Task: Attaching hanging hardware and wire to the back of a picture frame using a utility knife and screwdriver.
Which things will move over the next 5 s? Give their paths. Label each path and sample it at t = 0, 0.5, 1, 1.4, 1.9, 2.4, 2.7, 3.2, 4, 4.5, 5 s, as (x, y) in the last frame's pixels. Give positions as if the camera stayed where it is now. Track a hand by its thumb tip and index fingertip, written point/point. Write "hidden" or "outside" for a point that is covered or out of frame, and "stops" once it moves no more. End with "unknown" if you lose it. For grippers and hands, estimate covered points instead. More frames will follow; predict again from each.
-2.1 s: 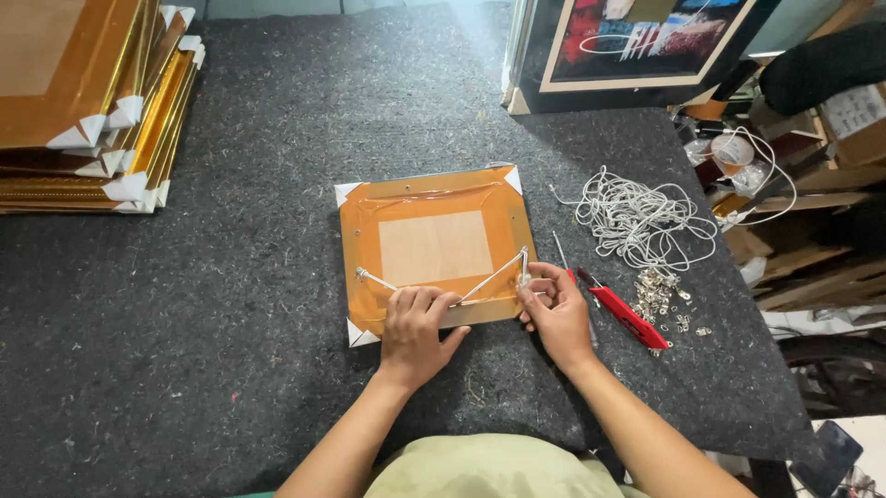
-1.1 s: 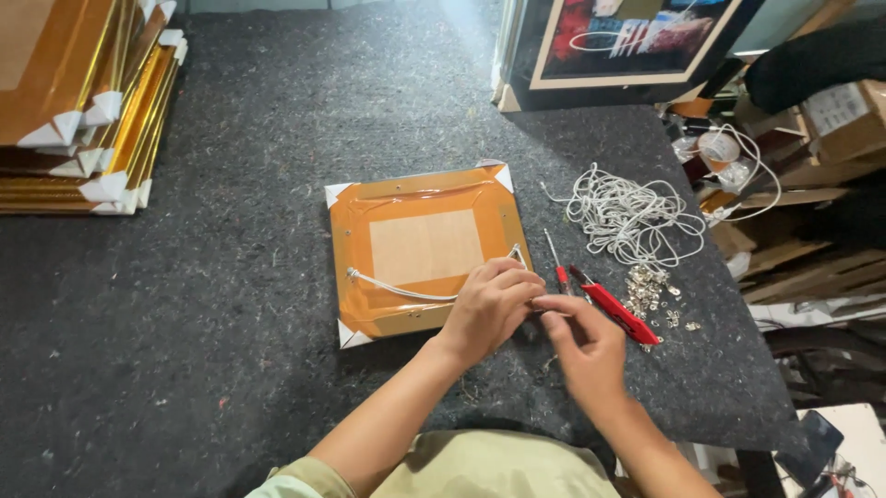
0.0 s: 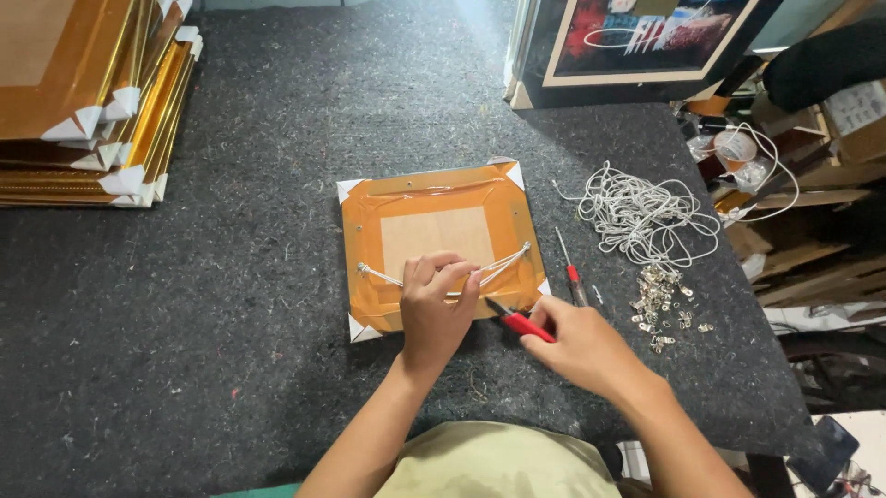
short white hanging cord: (457, 290) (411, 287) (448, 291) (450, 290) (447, 292) (441, 296) (446, 297) (444, 293) (447, 293) (480, 277) (483, 285)
red utility knife: (523, 325) (516, 296) (572, 276) (576, 282) (652, 255) (655, 278) (618, 286) (619, 309) stops
left hand: (477, 273)/(476, 271) (479, 278)/(479, 277) (534, 253)/(530, 255) (532, 267)/(528, 270) (530, 265)/(525, 269) (521, 268)/(517, 256) (540, 276)/(533, 254) (543, 283)/(541, 266) (552, 284)/(544, 263) (475, 291)/(480, 267) (488, 328)/(483, 285)
right hand: (527, 344)/(535, 337) (513, 312)/(523, 306) (562, 284)/(569, 284) (574, 292)/(575, 294) (652, 260)/(642, 261) (640, 293)/(653, 273) (594, 281)/(591, 262) (534, 279)/(528, 265) (541, 279)/(535, 257) (509, 264)/(507, 248) (531, 256)/(530, 247)

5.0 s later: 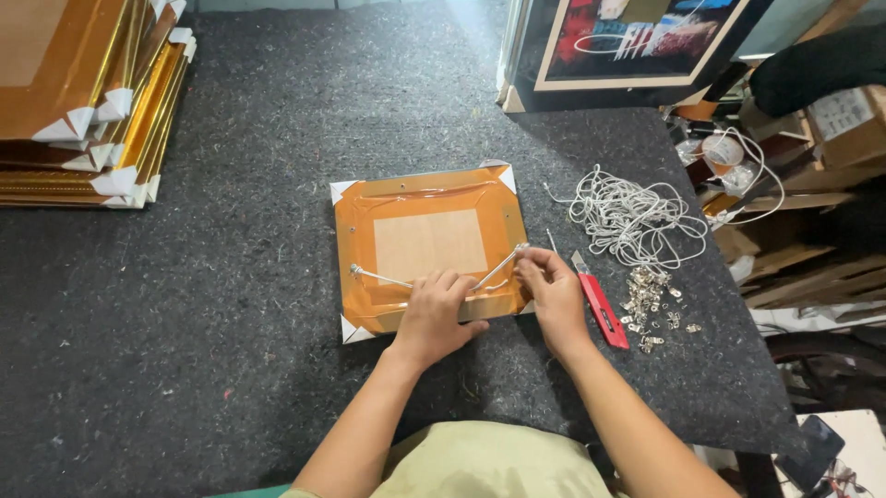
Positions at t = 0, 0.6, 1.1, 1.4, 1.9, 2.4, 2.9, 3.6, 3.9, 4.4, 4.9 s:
short white hanging cord: (475, 288) (474, 287) (416, 277) (421, 279) (420, 274) (424, 275) stops
left hand: (480, 330)/(475, 288) (485, 322)/(473, 293) (488, 285)/(485, 284) (484, 289)/(486, 285) (481, 279)/(483, 273) (487, 268)/(480, 257) (491, 261)/(486, 247) (498, 271)/(503, 264) (497, 271)/(501, 258) (493, 267)/(495, 254) (492, 267)/(490, 253)
right hand: (522, 259)/(521, 250) (510, 280)/(505, 275) (500, 281)/(508, 264) (497, 276)/(498, 269) (496, 278)/(491, 272) (507, 294)/(492, 257) (509, 285)/(510, 253) (501, 275)/(506, 272) (505, 274)/(506, 276) (500, 281)/(506, 257) (523, 279)/(516, 254)

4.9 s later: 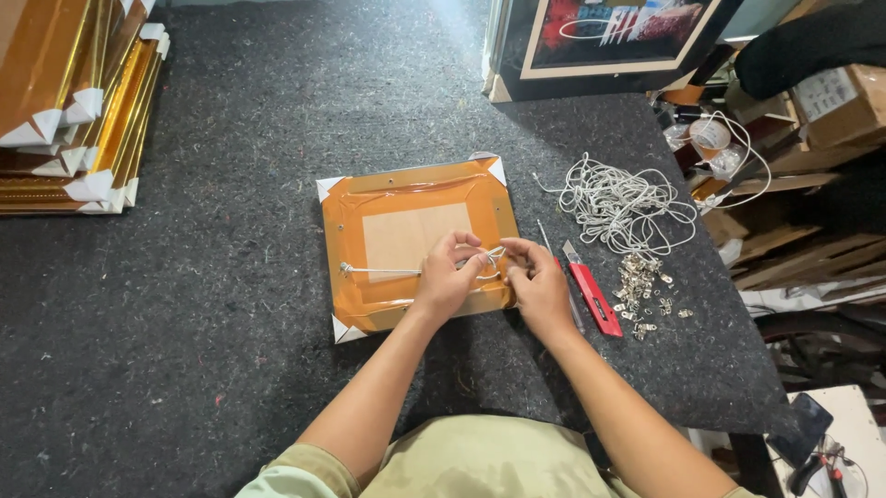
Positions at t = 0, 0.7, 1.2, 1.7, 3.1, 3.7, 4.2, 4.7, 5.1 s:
short white hanging cord: (417, 273) (415, 271) (414, 271) (473, 274) (464, 295) (466, 296) (449, 296) (403, 270) (415, 267)
left hand: (483, 259)/(480, 244) (481, 260)/(485, 247) (482, 264)/(485, 251) (468, 314)/(471, 275) (450, 332)/(454, 300) (454, 332)/(456, 306) (463, 319)/(453, 298) (484, 265)/(477, 267) (491, 262)/(488, 261)
right hand: (514, 270)/(506, 245) (489, 266)/(493, 254) (508, 255)/(509, 253) (538, 233)/(533, 237) (532, 250)/(533, 253) (501, 266)/(505, 268) (536, 279)/(542, 261) (502, 249)/(504, 254) (509, 264)/(514, 254)

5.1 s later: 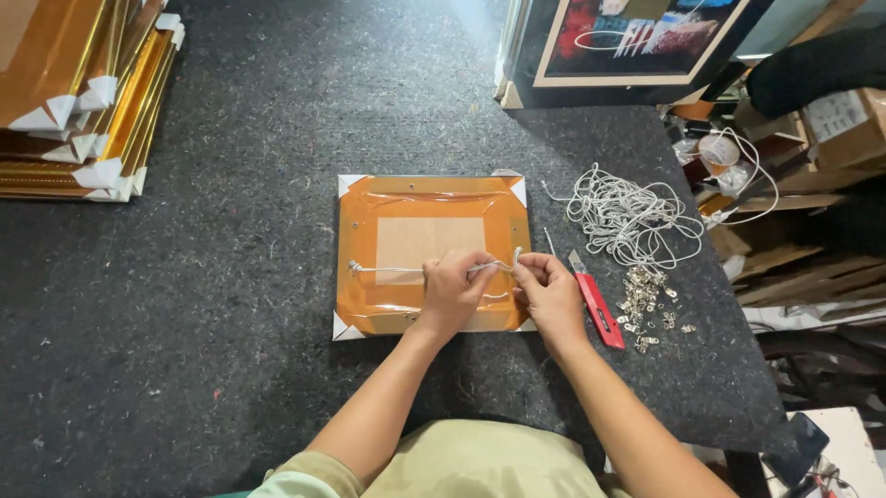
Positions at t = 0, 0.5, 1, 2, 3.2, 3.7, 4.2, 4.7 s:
left hand: (497, 268)/(495, 268) (502, 280)/(499, 278) (501, 281)/(500, 273) (500, 265)/(486, 252) (508, 269)/(518, 265) (516, 276)/(512, 269) (512, 270)/(509, 268) (504, 264)/(500, 273)
right hand: (516, 271)/(521, 262) (507, 286)/(500, 272) (512, 282)/(503, 272) (519, 288)/(525, 255) (525, 277)/(537, 276) (523, 279)/(524, 267) (517, 272)/(521, 270) (533, 264)/(534, 262)

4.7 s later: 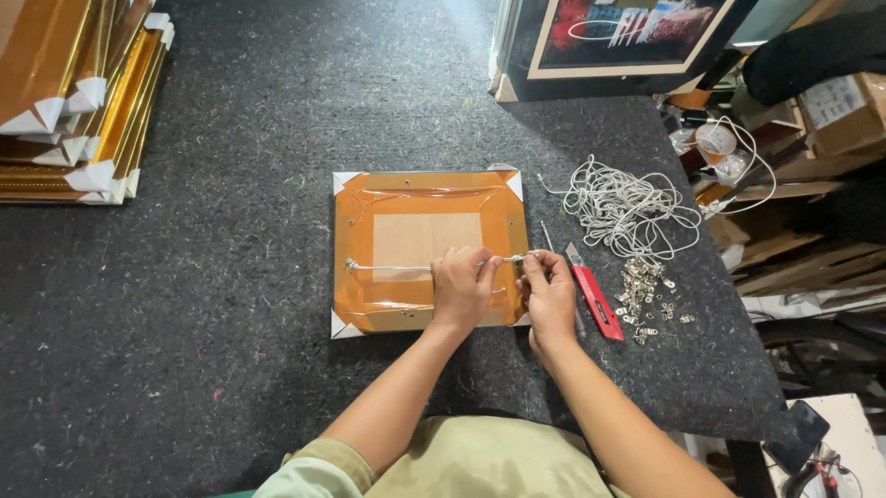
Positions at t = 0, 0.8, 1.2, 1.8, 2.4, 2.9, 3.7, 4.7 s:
left hand: (499, 258)/(495, 268) (488, 269)/(490, 269) (491, 273)/(492, 268) (493, 261)/(483, 269) (505, 272)/(508, 267) (505, 271)/(502, 266) (497, 262)/(494, 270) (492, 278)/(492, 273)
right hand: (529, 258)/(530, 256) (505, 265)/(512, 257) (501, 268)/(505, 257) (532, 256)/(549, 259) (508, 267)/(529, 269) (506, 274)/(501, 258) (520, 259)/(518, 253) (502, 269)/(504, 261)

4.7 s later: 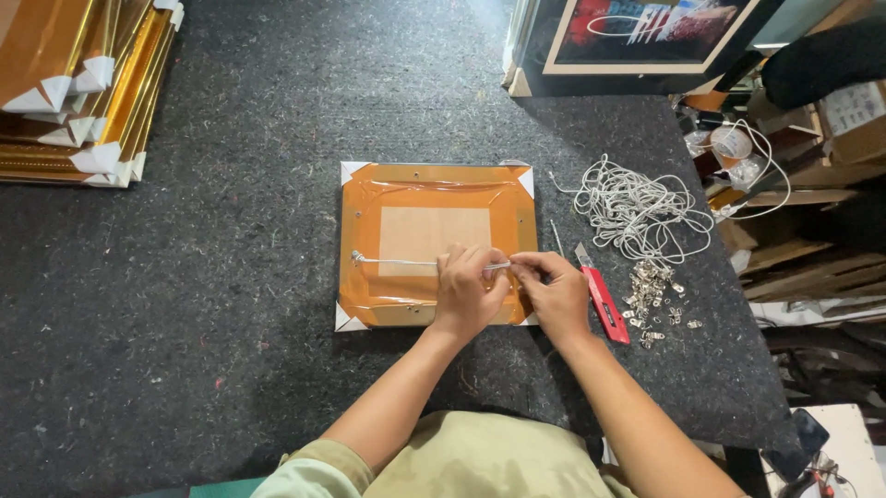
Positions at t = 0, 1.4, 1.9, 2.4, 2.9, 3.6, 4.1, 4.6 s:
right hand: (511, 268)/(513, 260) (521, 265)/(515, 259) (528, 266)/(520, 252) (517, 268)/(519, 255) (523, 272)/(524, 265) (532, 272)/(530, 246) (519, 264)/(519, 239) (518, 268)/(528, 259)

